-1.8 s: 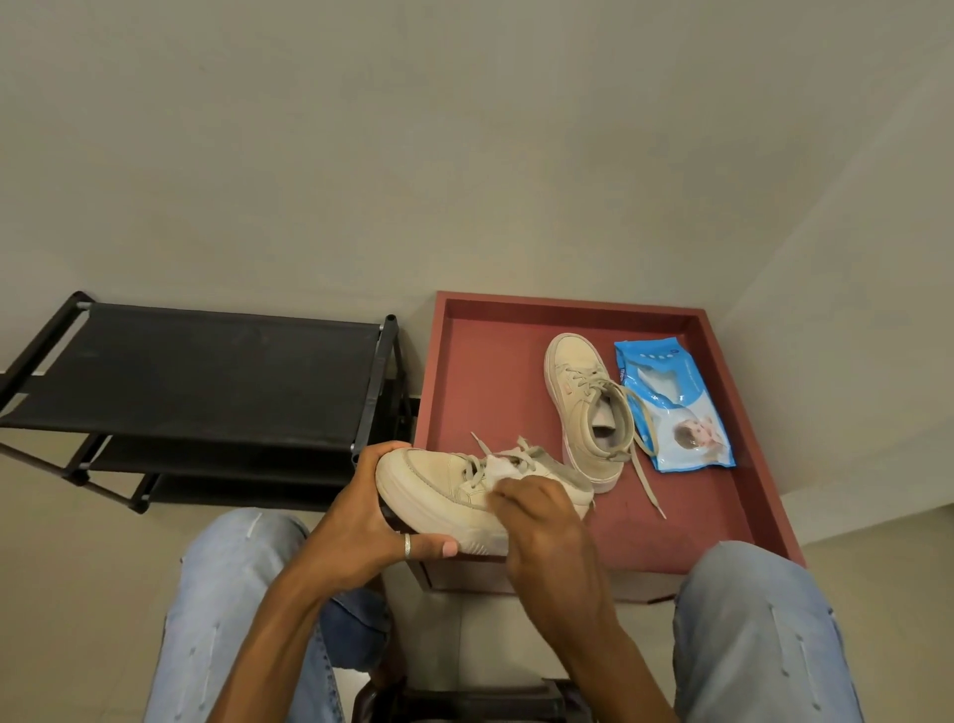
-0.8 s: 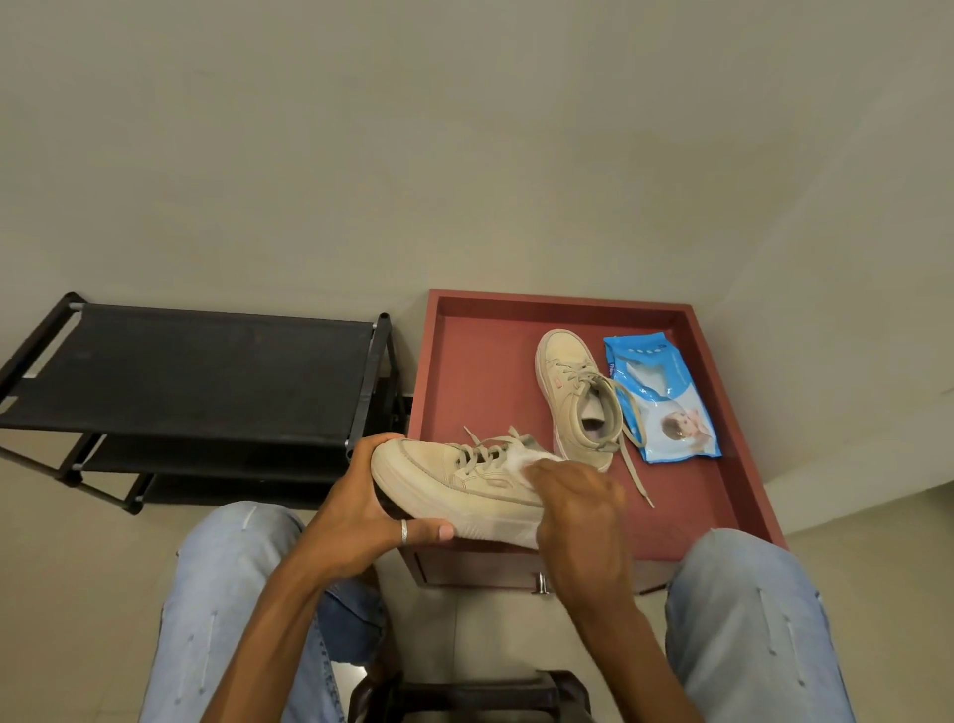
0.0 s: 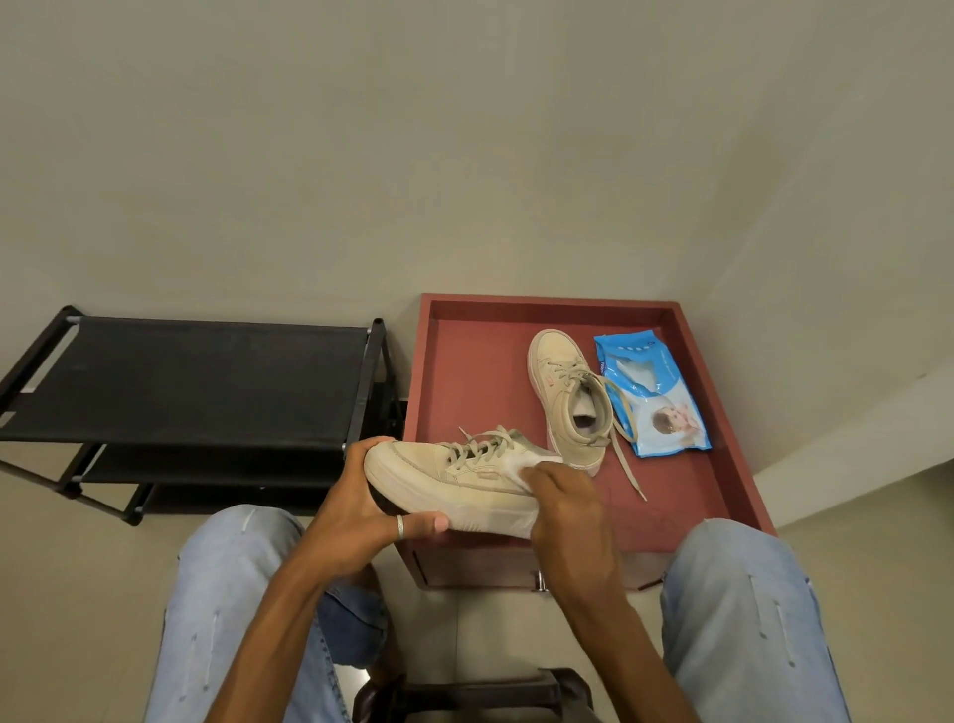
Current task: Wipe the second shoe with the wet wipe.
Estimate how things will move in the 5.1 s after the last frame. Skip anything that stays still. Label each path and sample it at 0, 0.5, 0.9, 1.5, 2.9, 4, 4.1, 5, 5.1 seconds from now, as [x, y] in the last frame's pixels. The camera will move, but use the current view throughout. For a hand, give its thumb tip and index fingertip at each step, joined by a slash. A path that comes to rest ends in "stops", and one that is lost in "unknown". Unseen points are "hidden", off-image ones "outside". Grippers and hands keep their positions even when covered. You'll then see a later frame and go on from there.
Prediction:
white wet wipe: [519, 465] [509, 471] [512, 477] [535, 469] [577, 465] [528, 482] [488, 481] [464, 471] [436, 467]
left hand: [443, 525]/[398, 440] [443, 525]/[398, 439] [443, 513]/[391, 433] [449, 507]/[388, 436] [442, 514]/[393, 437] [444, 496]/[383, 435] [445, 497]/[384, 434] [448, 508]/[390, 430] [445, 511]/[393, 436]
right hand: [545, 520]/[524, 482] [543, 516]/[518, 482] [527, 494]/[515, 474] [554, 498]/[535, 473] [564, 479]/[548, 459] [535, 504]/[523, 484] [506, 497]/[492, 486] [479, 495]/[465, 477] [447, 495]/[438, 468]

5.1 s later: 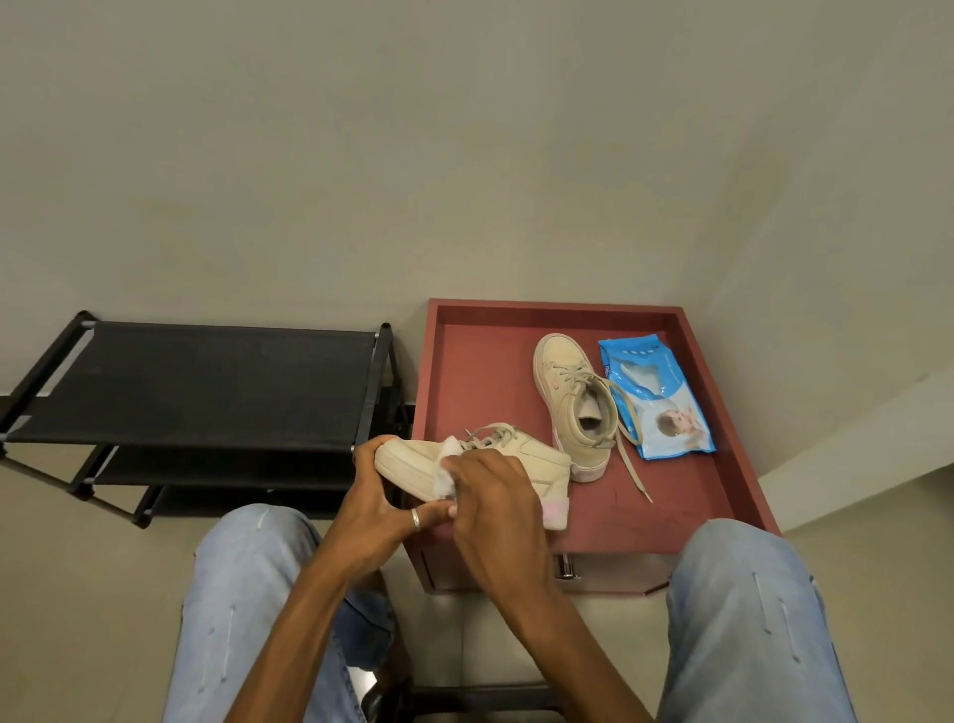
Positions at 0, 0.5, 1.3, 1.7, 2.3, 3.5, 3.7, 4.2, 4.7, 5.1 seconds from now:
white wet wipe: [446, 467] [352, 460] [381, 463] [416, 472] [439, 487] [483, 498] [454, 492] [434, 502] [482, 503] [497, 496]
left hand: [455, 510]/[404, 436] [418, 460]/[404, 453] [432, 476]/[422, 461] [451, 502]/[427, 428] [434, 510]/[425, 445] [440, 502]/[415, 426] [434, 478]/[414, 420] [435, 474]/[406, 420] [447, 481]/[407, 431] [446, 480]/[406, 430]
right hand: [457, 493]/[448, 467] [363, 517]/[415, 475] [425, 483]/[430, 462] [447, 504]/[434, 471] [468, 508]/[453, 486] [509, 514]/[494, 491] [473, 504]/[456, 478] [447, 518]/[441, 495] [498, 521]/[490, 500] [510, 508]/[501, 492]

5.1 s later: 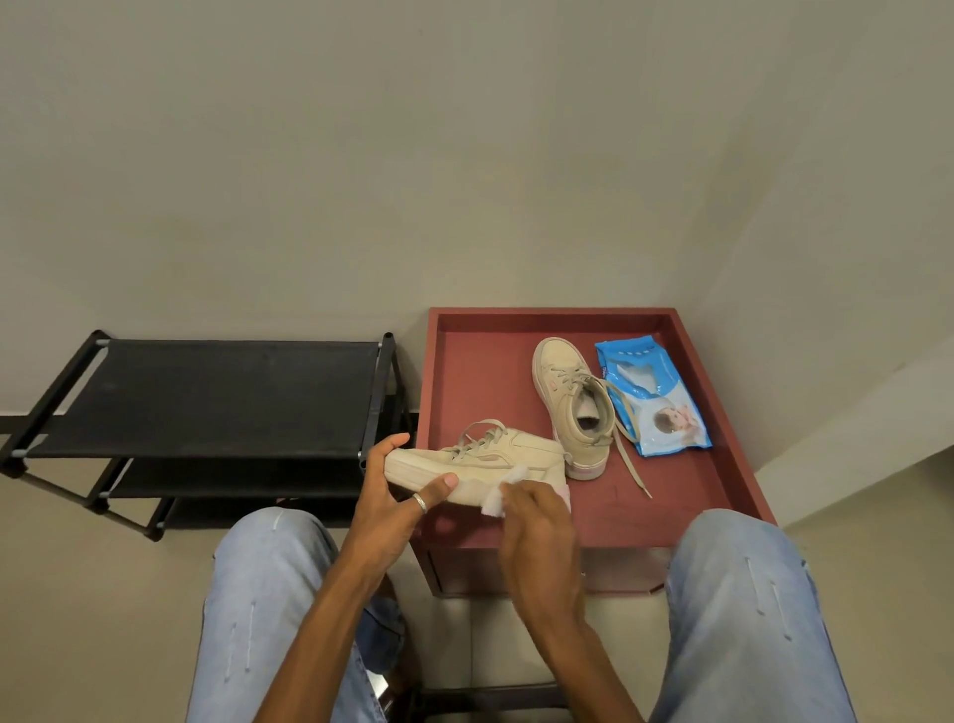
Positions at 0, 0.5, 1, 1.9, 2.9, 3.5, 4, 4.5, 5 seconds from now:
beige sneaker: [477, 467] [479, 469] [479, 469] [483, 468] [480, 469] [496, 487] [494, 475] [483, 491] [489, 488]
white wet wipe: [499, 493] [536, 490] [560, 496] [568, 516] [461, 479] [375, 455] [440, 496] [551, 456] [625, 445]
left hand: [450, 479]/[411, 432] [449, 479]/[410, 433] [447, 476]/[408, 432] [450, 478]/[411, 436] [460, 501]/[413, 453] [435, 512]/[422, 472] [456, 527]/[417, 456] [466, 524]/[419, 452] [464, 520]/[422, 446]
right hand: [512, 504]/[503, 489] [542, 512]/[535, 505] [566, 519]/[564, 499] [554, 533]/[550, 506] [479, 503]/[466, 475] [401, 439]/[387, 432] [456, 535]/[445, 498] [579, 492]/[562, 467] [643, 451]/[629, 435]

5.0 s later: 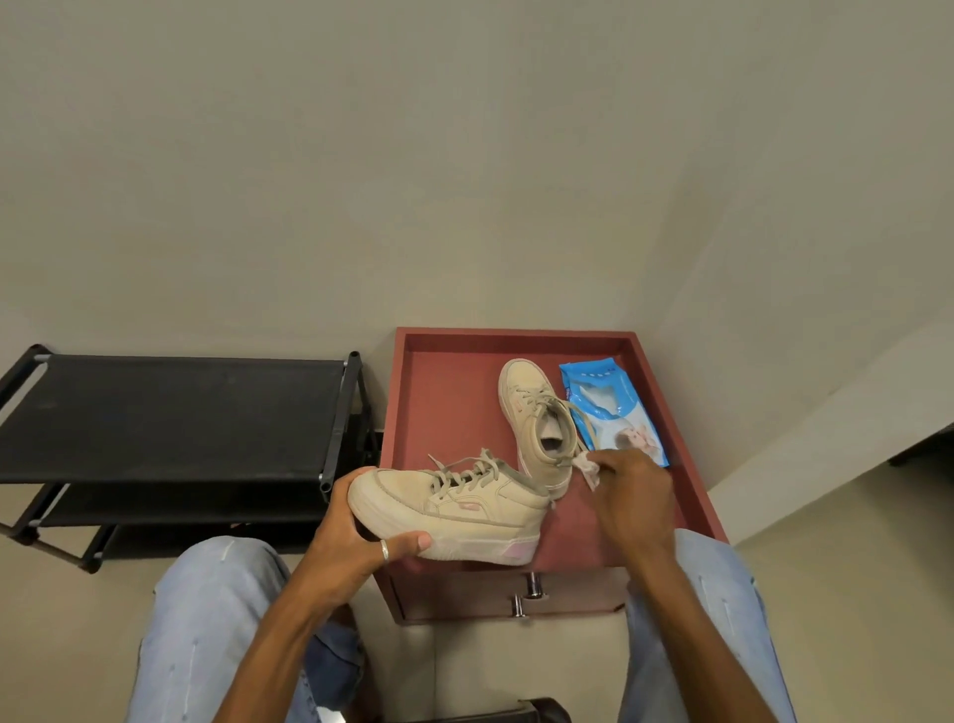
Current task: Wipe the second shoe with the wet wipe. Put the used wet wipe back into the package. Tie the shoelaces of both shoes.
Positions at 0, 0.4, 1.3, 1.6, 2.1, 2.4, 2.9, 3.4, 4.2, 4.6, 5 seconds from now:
beige sneaker: [452, 511] [459, 502] [464, 498] [461, 507] [508, 495] [476, 477] [459, 474] stops
white wet wipe: [586, 467] [617, 389] [598, 391] stops
left hand: [426, 545]/[384, 469] [439, 535]/[395, 453] [431, 525]/[407, 440] [406, 520]/[398, 431] [404, 449]/[396, 426] [420, 460]/[420, 446] [459, 495]/[448, 459] [464, 458]/[462, 441] [319, 409]/[313, 405] [392, 438]/[369, 392] [435, 447]/[442, 426]
right hand: [603, 472]/[589, 456] [639, 398]/[626, 400] [554, 423]/[552, 409] [527, 479]/[509, 467] [554, 485]/[571, 509] [508, 463]/[520, 489] [475, 479]/[488, 491] [508, 461]/[502, 449] [514, 452]/[516, 464] [507, 463]/[499, 433] [519, 428]/[514, 414]

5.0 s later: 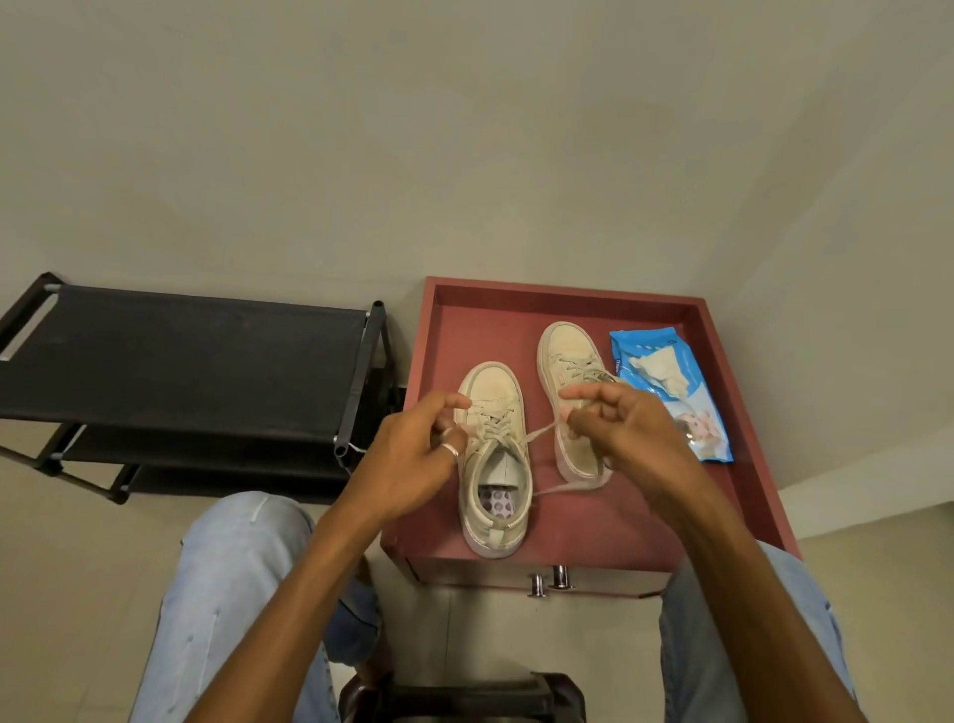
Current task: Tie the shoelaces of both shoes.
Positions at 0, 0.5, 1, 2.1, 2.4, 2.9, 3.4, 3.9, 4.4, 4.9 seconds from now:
left hand: [462, 424]/[473, 401] [493, 382]/[510, 370] [502, 387]/[508, 361] [452, 328]/[493, 379] [371, 311]/[417, 376] [450, 449]/[416, 481] [506, 386]/[529, 421] [486, 402]/[486, 412] [468, 407]/[468, 417] [417, 426]/[415, 442]
right hand: [567, 411]/[562, 394] [553, 377]/[544, 356] [551, 354]/[538, 337] [508, 413]/[519, 430] [563, 379]/[555, 398] [591, 362]/[567, 369] [533, 381]/[514, 361] [491, 427]/[491, 419] [585, 394]/[578, 417] [645, 424]/[641, 452]

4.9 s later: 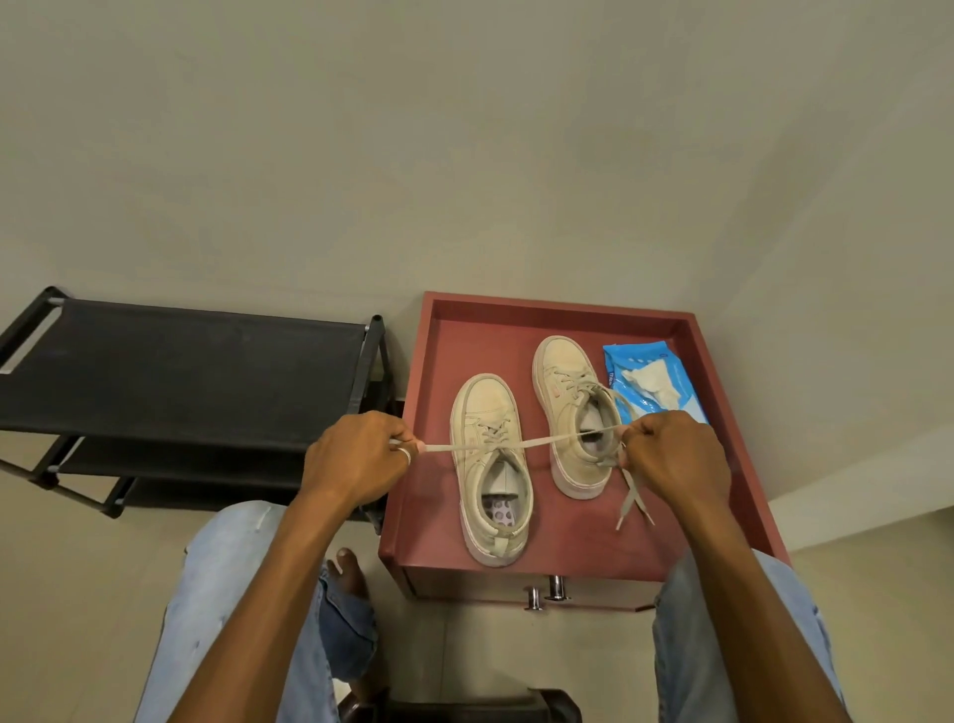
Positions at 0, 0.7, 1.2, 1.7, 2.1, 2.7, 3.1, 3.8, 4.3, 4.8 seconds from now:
left hand: [416, 437]/[414, 453] [485, 444]/[489, 412] [479, 449]/[485, 442] [477, 445]/[476, 448] [476, 446]/[473, 447] [482, 408]/[501, 401] [488, 419]/[488, 399] [498, 440]/[495, 419] [501, 453]/[494, 442] [509, 463]/[515, 456]
right hand: [637, 435]/[634, 462] [544, 438]/[538, 410] [528, 451]/[526, 464] [533, 442]/[540, 466] [536, 445]/[542, 470] [516, 416]/[502, 415] [509, 422]/[505, 400] [505, 434]/[499, 424] [510, 414]/[500, 439] [506, 420]/[500, 446]

